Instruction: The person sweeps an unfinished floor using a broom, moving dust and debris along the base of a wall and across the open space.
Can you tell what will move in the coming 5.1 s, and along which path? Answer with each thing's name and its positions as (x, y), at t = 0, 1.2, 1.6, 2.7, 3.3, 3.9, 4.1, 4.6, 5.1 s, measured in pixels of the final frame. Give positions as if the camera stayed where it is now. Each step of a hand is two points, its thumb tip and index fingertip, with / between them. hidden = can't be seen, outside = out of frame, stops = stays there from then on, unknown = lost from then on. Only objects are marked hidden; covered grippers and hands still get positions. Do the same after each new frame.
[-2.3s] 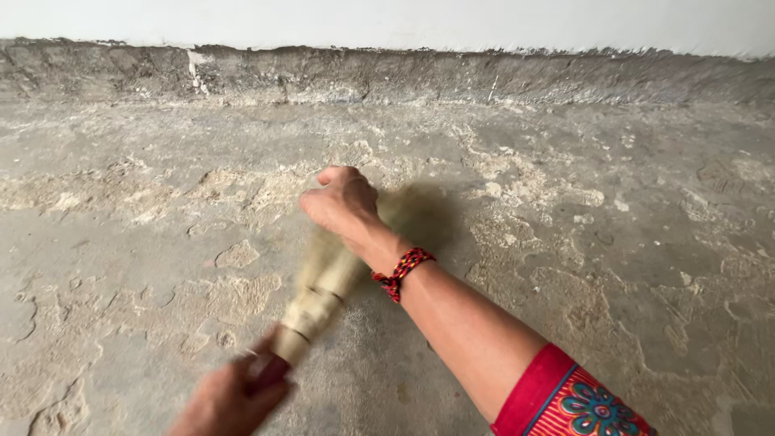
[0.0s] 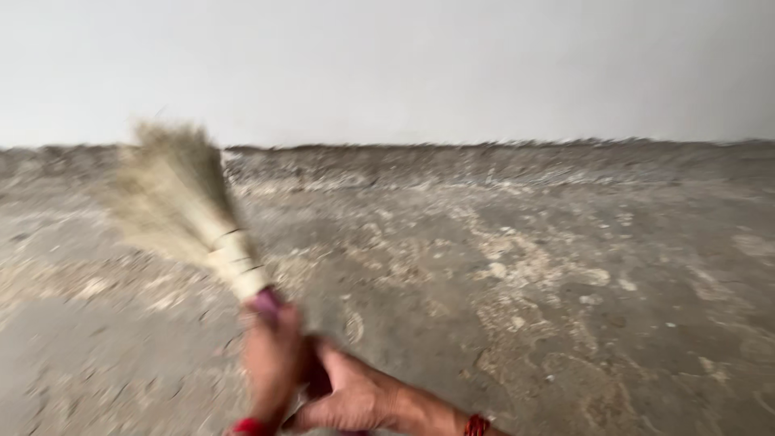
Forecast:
grass broom with maroon handle: (260, 294) (651, 262) outside outside outside (720, 341) outside outside (707, 314)
left hand: (287, 312)/(283, 321) (590, 259)/(577, 251) (632, 267)/(622, 259) (735, 306)/(726, 303) (733, 366)/(722, 349) (661, 321)/(647, 299) (639, 304)/(626, 281) (653, 333)/(649, 318) (629, 296)/(615, 279)
right hand: (310, 401)/(311, 344) (662, 328)/(666, 292) (752, 337)/outside outside outside (742, 416)/(749, 373) outside outside (737, 399)/(740, 355)

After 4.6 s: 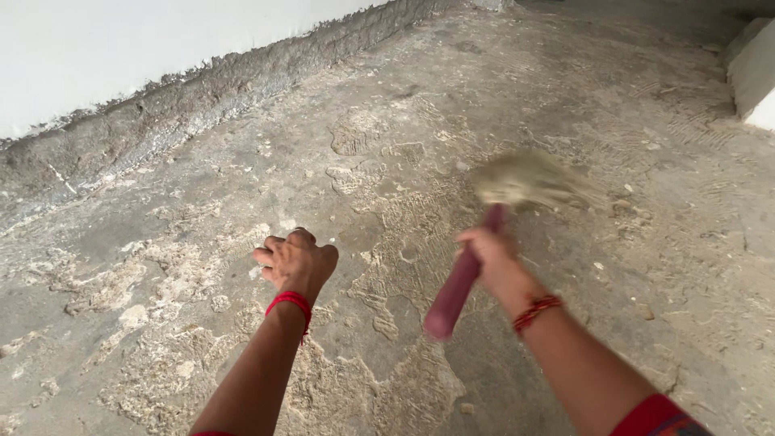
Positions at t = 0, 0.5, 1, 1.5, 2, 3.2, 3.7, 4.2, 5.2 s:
grass broom with maroon handle: (498, 207) (335, 230) (474, 189) (329, 224) (433, 183) (336, 206) (426, 142) (454, 191) (329, 160)
left hand: (320, 264)/(313, 248) (283, 243)/(264, 231) (277, 237)/(262, 221) (263, 222)/(241, 209) (254, 236)/(238, 219) (255, 221)/(240, 201) (324, 201)/(313, 179) (412, 193)/(402, 175) (231, 219)/(218, 208)
right hand: (458, 237)/(483, 228) (387, 298)/(375, 244) (455, 228)/(463, 221) (406, 268)/(367, 223) (443, 233)/(450, 212) (386, 241)/(366, 217) (451, 200)/(448, 168) (476, 241)/(465, 225) (359, 207)/(351, 191)

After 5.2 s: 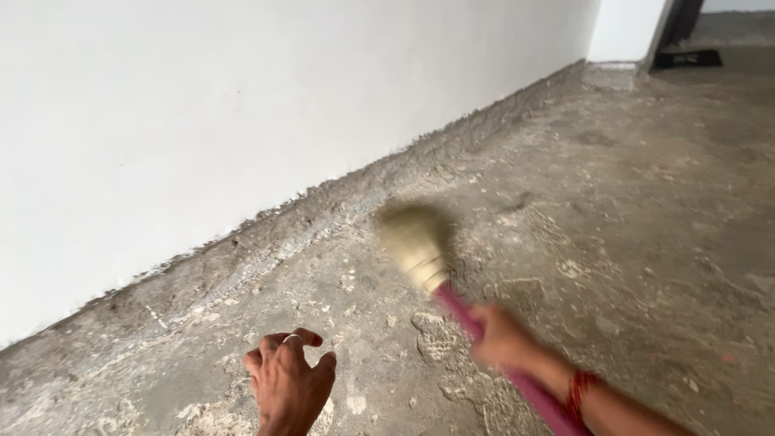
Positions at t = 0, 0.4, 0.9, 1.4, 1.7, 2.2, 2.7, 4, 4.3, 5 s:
grass broom with maroon handle: (441, 288) (368, 363) (419, 296) outside (373, 343) outside outside hidden hidden hidden
left hand: (328, 364)/(316, 346) (341, 349)/(328, 331) outside outside outside outside outside unknown
right hand: (479, 356)/(466, 327) (479, 406)/(437, 356) (442, 360)/(443, 338) outside outside/(407, 380) outside outside unknown

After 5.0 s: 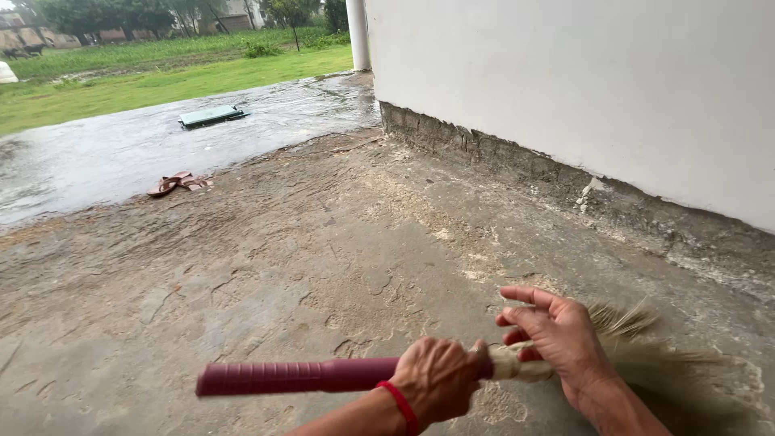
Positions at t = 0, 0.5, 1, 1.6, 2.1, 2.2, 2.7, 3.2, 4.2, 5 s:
grass broom with maroon handle: (487, 363) (422, 279) (454, 303) (587, 336) (471, 260) (528, 286) (499, 274) (451, 350) (335, 249) (399, 230)
left hand: (451, 369)/(460, 348) (416, 297)/(427, 294) (450, 321)/(462, 314) (577, 338)/(561, 345) (477, 263)/(472, 288) (530, 289)/(522, 314) (509, 276)/(504, 295) (427, 326)/(414, 344) (341, 256)/(337, 269) (406, 238)/(400, 255)
right hand: (510, 309)/(506, 296) (539, 308)/(534, 296) (590, 316)/(579, 302) (664, 325)/(655, 311) (626, 315)/(622, 308) (623, 310)/(618, 304) (644, 333)/(640, 328) (521, 290)/(516, 283) (414, 281)/(417, 272) (459, 237)/(465, 225)

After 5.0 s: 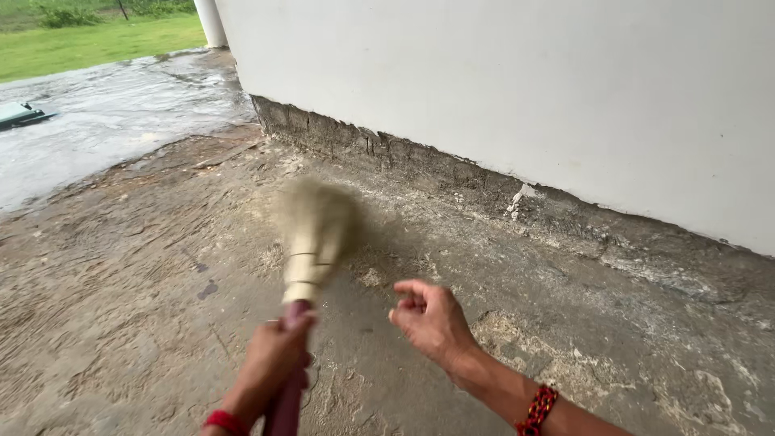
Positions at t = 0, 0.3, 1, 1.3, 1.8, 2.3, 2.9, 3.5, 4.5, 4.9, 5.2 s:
grass broom with maroon handle: (298, 304) (404, 360) (343, 312) (373, 394) (313, 326) (328, 313) outside (287, 378) (353, 278) (412, 283) (318, 272)
left hand: (310, 318)/(306, 341) (401, 368)/(386, 381) (281, 328)/(281, 326) (254, 329)/(239, 328) (198, 333)/(183, 333) (175, 356)/(157, 357) (184, 338)/(157, 335) (202, 316)/(165, 306) (292, 263)/(270, 256) (306, 246)/(288, 241) (280, 250)/(266, 244)
right hand: (393, 320)/(396, 291) (365, 292)/(369, 269) (347, 332)/(336, 299) (376, 404)/(348, 382) (317, 341)/(302, 310) (331, 326)/(319, 305) outside (305, 389)/(275, 366) (370, 320)/(367, 274) (387, 321)/(411, 286) (333, 315)/(337, 269)

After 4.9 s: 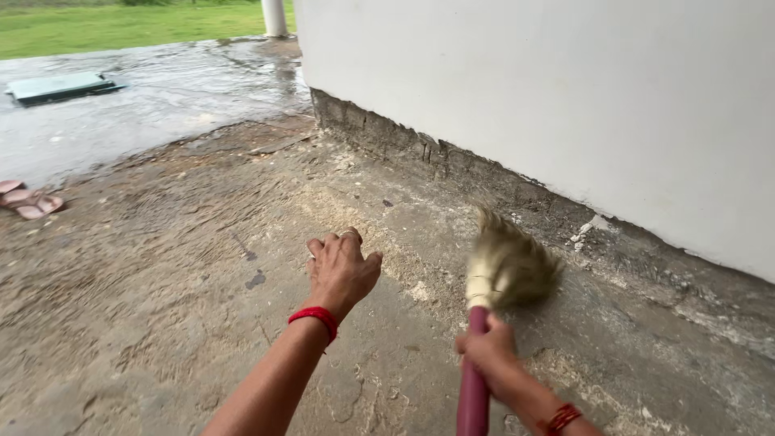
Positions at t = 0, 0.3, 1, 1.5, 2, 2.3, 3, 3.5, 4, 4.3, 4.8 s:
grass broom with maroon handle: (480, 310) (385, 287) (291, 319) (353, 299) outside (229, 288) (195, 287) (237, 231) (314, 204) (334, 181) (311, 156)
left hand: (377, 259)/(357, 250) (348, 258)/(333, 249) (281, 265)/(270, 253) (209, 275)/(204, 266) (133, 278)/(135, 273) (112, 276)/(117, 267) (189, 223)/(187, 216) (203, 213)/(197, 207) (252, 188)/(247, 184) (248, 176)/(244, 175) (236, 151)/(238, 151)
right hand: (451, 348)/(475, 312) (399, 336)/(402, 285) (307, 376)/(317, 317) (318, 337)/(352, 308) outside (221, 333)/(242, 301) (214, 310)/(205, 285) (254, 258)/(240, 234) (308, 236)/(325, 205) (333, 217)/(350, 190) (305, 183)/(322, 168)

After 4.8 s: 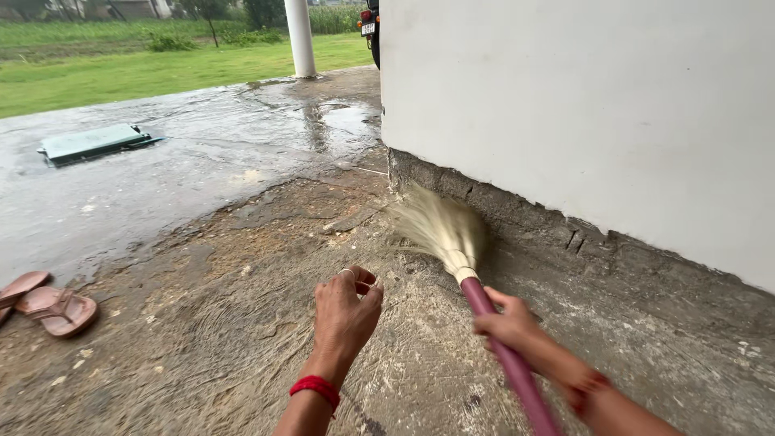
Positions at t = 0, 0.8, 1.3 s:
grass broom with maroon handle: (469, 281) (313, 337) (356, 283)
left hand: (376, 289)/(372, 283) (312, 283)/(311, 280) (286, 309)/(285, 302)
right hand: (472, 331)/(481, 295) (339, 367)/(323, 331) (368, 323)/(364, 298)

